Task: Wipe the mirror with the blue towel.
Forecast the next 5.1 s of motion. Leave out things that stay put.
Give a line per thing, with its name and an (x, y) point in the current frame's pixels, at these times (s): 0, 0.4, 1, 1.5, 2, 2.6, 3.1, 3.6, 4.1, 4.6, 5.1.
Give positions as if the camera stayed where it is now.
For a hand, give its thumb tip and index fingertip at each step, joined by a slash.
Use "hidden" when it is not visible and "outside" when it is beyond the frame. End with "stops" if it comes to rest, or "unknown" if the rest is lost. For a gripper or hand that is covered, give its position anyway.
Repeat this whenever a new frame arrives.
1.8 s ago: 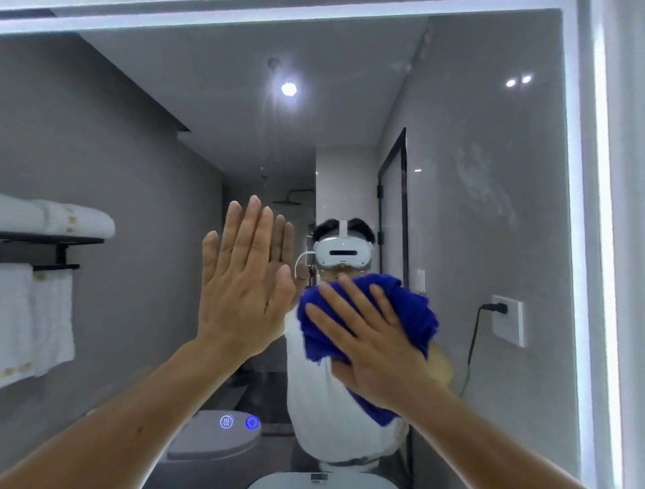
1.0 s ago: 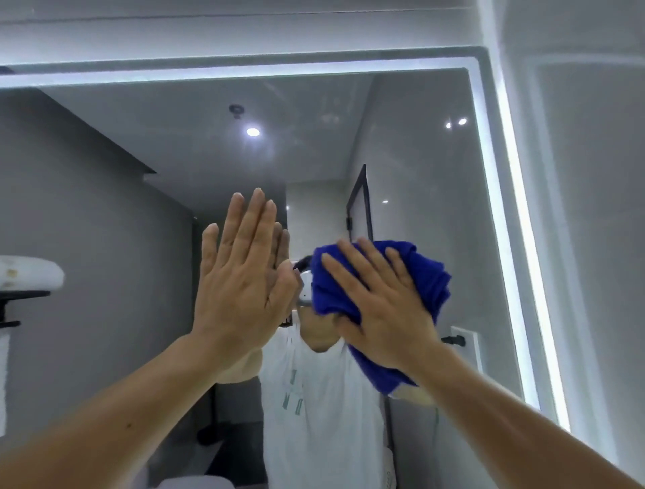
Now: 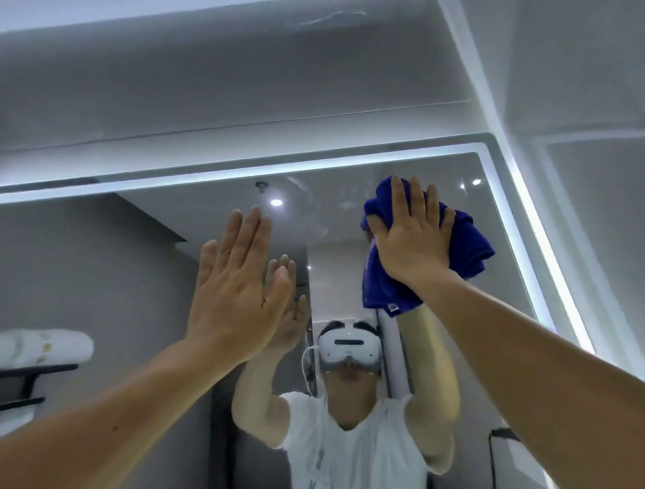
blue towel: (421, 245) (335, 271) (311, 215) (362, 194) (347, 273) (399, 328) (463, 280) outside (538, 375) outside outside
left hand: (279, 265)/(262, 209) (267, 239)/(254, 190) (249, 230)/(234, 181) (242, 213)/(226, 161) (246, 234)/(231, 182) (314, 251)/(298, 201) (345, 308)/(331, 253) (383, 344)/(363, 289) (419, 354)/(401, 295) (472, 445)/(450, 372) outside/(470, 429)
right hand: (376, 215)/(397, 180) (284, 271)/(283, 227) (264, 203)/(267, 163) (318, 166)/(334, 132) (300, 271)/(299, 225) (347, 311)/(365, 268) (422, 249)/(445, 211) (484, 470)/(501, 418) (490, 332)/(515, 292) (529, 445)/(556, 401) outside/(591, 453)

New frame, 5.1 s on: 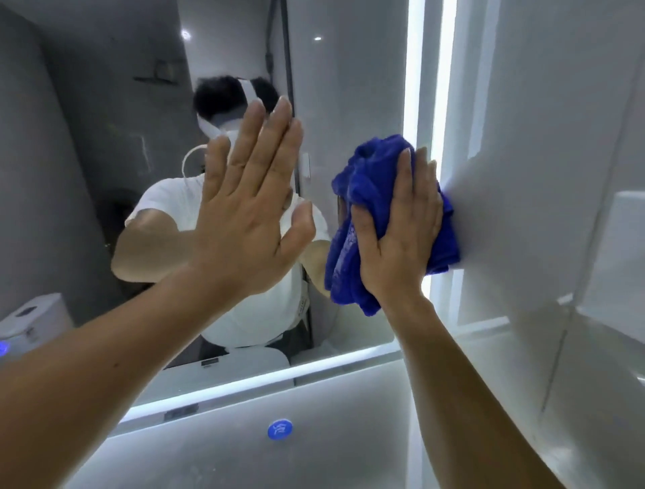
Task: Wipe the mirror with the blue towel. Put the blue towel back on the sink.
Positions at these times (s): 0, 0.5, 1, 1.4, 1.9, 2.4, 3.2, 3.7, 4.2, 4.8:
blue towel: (388, 222) (388, 365) (394, 96) (386, 147) outside outside outside (239, 180) (299, 376) outside
left hand: (301, 192)/(286, 119) (305, 277)/(304, 215) (283, 168)/(272, 86) (268, 16)/outside outside outside outside (67, 6)/outside (15, 413)/outside outside
right hand: (362, 193)/(405, 156) (362, 360)/(389, 325) (365, 28)/outside (366, 80)/(423, 48) outside outside outside (175, 208)/(124, 121) (260, 407)/(220, 360) outside

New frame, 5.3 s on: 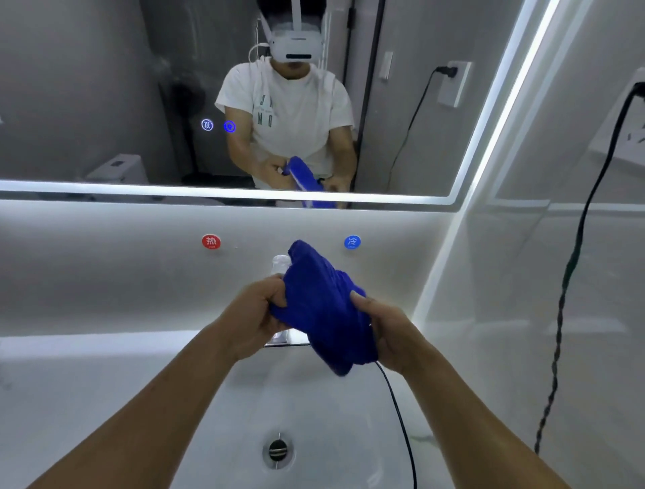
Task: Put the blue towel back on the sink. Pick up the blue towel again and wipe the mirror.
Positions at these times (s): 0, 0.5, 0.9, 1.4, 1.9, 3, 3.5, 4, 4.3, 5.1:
blue towel: (324, 308) (327, 316) (331, 318) (336, 310) (344, 308) (336, 322) (324, 333) (350, 319) (372, 296) (422, 224)
left hand: (288, 300)/(300, 287) (298, 287)/(286, 285) (300, 294)/(306, 263) (291, 319)/(306, 279) (306, 315)/(312, 266) (295, 280)/(283, 245) (294, 299)/(311, 308) (313, 315)/(313, 298) (341, 251)/(344, 231) (394, 166)/(399, 143)
right hand: (350, 295)/(338, 297) (357, 312)/(387, 262) (360, 321)/(385, 268) (365, 322)/(375, 308) (379, 333)/(376, 293) (371, 294)/(361, 303) (354, 349)/(350, 305) (384, 317)/(379, 310) (411, 257)/(376, 287) (447, 194)/(416, 201)

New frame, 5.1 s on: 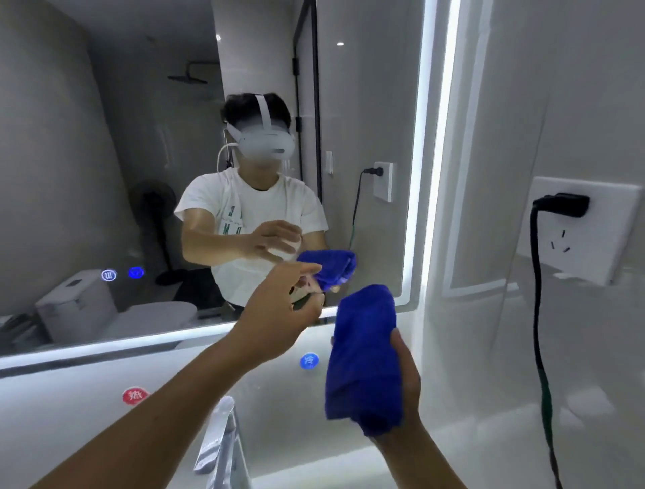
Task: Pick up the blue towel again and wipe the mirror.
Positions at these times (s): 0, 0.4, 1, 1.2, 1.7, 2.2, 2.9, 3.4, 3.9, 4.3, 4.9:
blue towel: (365, 358) (374, 246) (354, 269) (395, 250) (365, 265) (366, 180) (408, 277) (418, 156) (391, 180) (397, 174) (353, 35)
left hand: (320, 294)/(321, 268) (308, 239)/(306, 218) (296, 222)/(286, 181) (291, 215)/(281, 176) (296, 193)/(285, 148) (297, 192)/(285, 145) (319, 206)/(307, 161) (323, 195)/(311, 147) (312, 170)/(303, 120) (296, 119)/(286, 55) (287, 6)/outside
right hand: (383, 322)/(356, 325) (361, 233)/(394, 218) (333, 268)/(355, 241) (384, 240)/(413, 216) (343, 267)/(362, 237) (346, 174)/(376, 132) (395, 272)/(417, 239) (405, 151)/(434, 106) (383, 169)/(419, 133) (383, 158)/(409, 121) (331, 15)/outside

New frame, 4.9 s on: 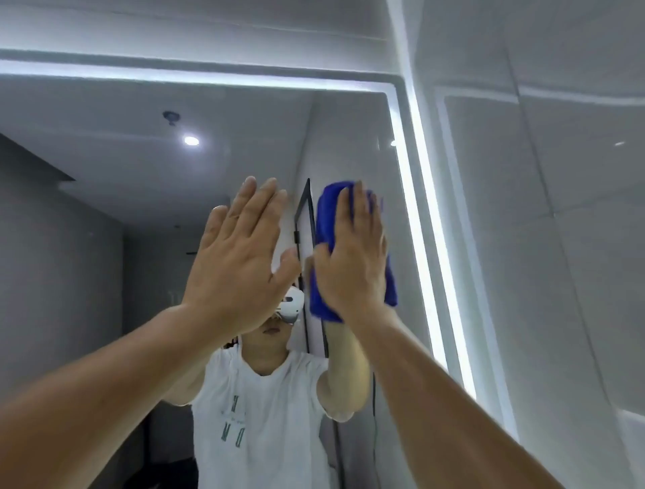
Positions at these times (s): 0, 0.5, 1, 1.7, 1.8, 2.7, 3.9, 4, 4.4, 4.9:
blue towel: (350, 252) (402, 236) (348, 224) (395, 140) (393, 126) (339, 117) (322, 133) (299, 116) (285, 213) (305, 175)
left hand: (286, 247)/(276, 194) (254, 238)/(244, 196) (282, 191)/(267, 136) (291, 144)/(274, 92) (288, 135)/(271, 83) (201, 114)/(179, 61) (212, 116)/(193, 57) (195, 110)/(175, 46) (209, 135)/(186, 77) (212, 175)/(193, 123)
right hand: (327, 239)/(351, 190) (388, 212)/(420, 175) (322, 215)/(329, 158) (381, 116)/(401, 78) (379, 98)/(398, 61) (315, 94)/(332, 48) (299, 110)/(299, 62) (277, 91)/(283, 44) (259, 234)/(222, 192) (277, 167)/(273, 115)

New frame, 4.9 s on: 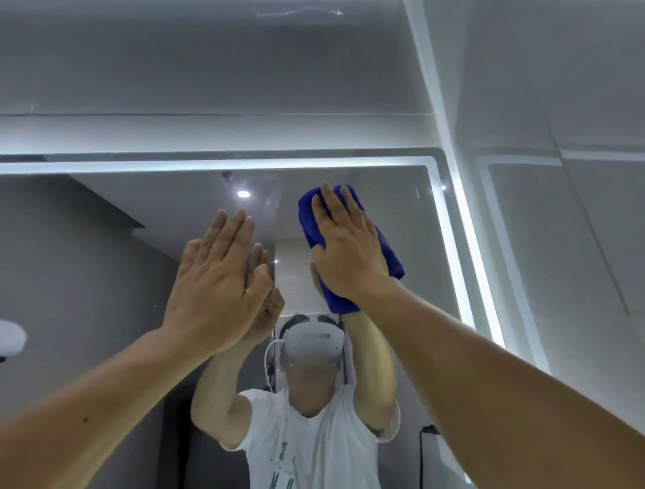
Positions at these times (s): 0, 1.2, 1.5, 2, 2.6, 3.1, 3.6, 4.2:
blue towel: (347, 248) (341, 477) outside outside outside outside outside outside
left hand: (262, 262)/(248, 211) (269, 414)/(258, 346) outside/(241, 408) outside/(253, 431) outside/(252, 472) outside outside outside
right hand: (320, 241)/(318, 194) outside/(304, 432) outside (358, 484)/(366, 424) outside outside outside outside

